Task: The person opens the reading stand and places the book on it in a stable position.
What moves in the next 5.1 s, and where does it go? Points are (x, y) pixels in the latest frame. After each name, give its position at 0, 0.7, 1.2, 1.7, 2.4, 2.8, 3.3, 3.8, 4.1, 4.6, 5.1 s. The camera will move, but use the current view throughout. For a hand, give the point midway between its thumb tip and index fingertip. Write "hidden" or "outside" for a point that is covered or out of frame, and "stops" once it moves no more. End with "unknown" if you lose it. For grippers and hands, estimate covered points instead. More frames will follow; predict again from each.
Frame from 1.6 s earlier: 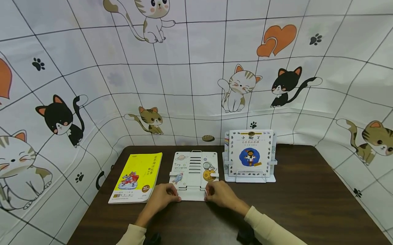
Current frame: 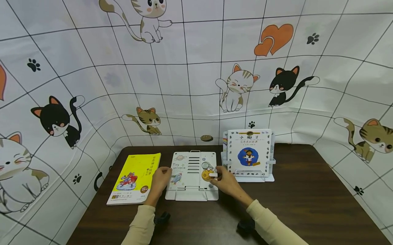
white folding reading stand with space cartoons: (193, 174) (192, 170) (191, 170) (190, 170) (183, 170) (177, 170) (175, 170) (172, 168) stops
left hand: (167, 168) (169, 164) (168, 160) (167, 159) (163, 151) (165, 146) (171, 142) (171, 139) (169, 139) (163, 160) (170, 167)
right hand: (211, 174) (212, 169) (212, 163) (211, 164) (201, 175) (187, 183) (174, 185) (168, 182) (167, 182) (168, 182) (177, 156)

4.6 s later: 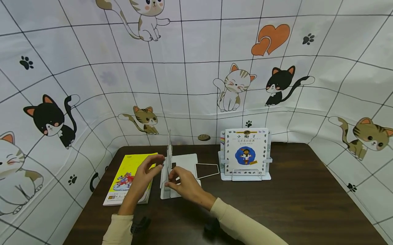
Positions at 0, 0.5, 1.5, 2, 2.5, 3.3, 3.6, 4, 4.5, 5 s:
white folding reading stand with space cartoons: (170, 168) (170, 168) (170, 167) (171, 164) (174, 160) (179, 156) (181, 155) (185, 154) (187, 153) (188, 152)
left hand: (161, 160) (168, 166) (168, 168) (164, 169) (156, 163) (153, 150) (155, 148) (160, 144) (163, 143) (164, 142)
right hand: (166, 181) (175, 155) (167, 132) (174, 132) (184, 131) (195, 133) (199, 136) (203, 139) stops

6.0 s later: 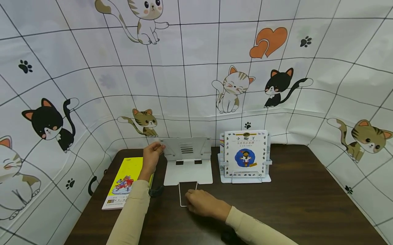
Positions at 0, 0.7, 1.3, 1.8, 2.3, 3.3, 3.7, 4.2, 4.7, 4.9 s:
left hand: (163, 145) (163, 145) (163, 146) (163, 147) (162, 151) (163, 151) (161, 151) (160, 152) (160, 160) (162, 164)
right hand: (187, 204) (185, 195) (190, 167) (191, 168) (192, 168) (200, 156) (204, 147) (203, 146) (203, 142) (202, 139)

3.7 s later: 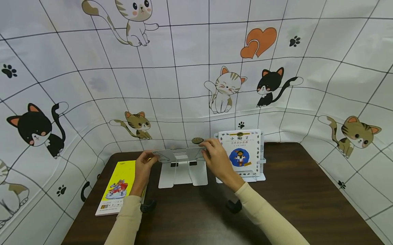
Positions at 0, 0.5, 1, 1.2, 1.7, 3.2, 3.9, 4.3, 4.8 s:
white folding reading stand with space cartoons: (181, 159) (181, 159) (180, 161) (180, 162) (179, 170) (182, 172) stops
left hand: (156, 154) (154, 154) (154, 162) (156, 167) (169, 176) (174, 158) (170, 140) (175, 142) (176, 146)
right hand: (199, 148) (198, 147) (197, 143) (196, 140) (193, 135) (195, 143) (196, 173) (189, 183) (189, 186)

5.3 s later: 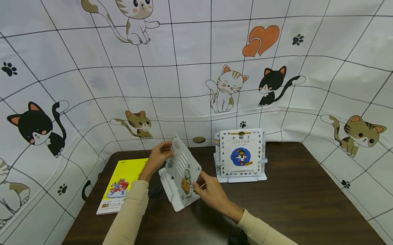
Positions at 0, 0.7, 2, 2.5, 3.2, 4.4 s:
white folding reading stand with space cartoons: (182, 172) (182, 169) (185, 161) stops
left hand: (171, 148) (164, 151) (161, 155) (161, 154) (161, 153) (149, 159)
right hand: (191, 182) (201, 175) (206, 152) (206, 151) (205, 151) (201, 158)

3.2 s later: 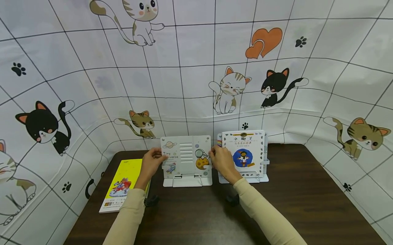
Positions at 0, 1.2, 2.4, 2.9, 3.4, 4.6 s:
yellow book: (127, 184) (127, 184) (130, 182) (130, 182) (130, 179) (150, 157)
left hand: (163, 153) (152, 159) (112, 182) (112, 179) (110, 175) (130, 156)
right hand: (207, 151) (203, 159) (147, 186) (145, 188) (148, 188) (168, 165)

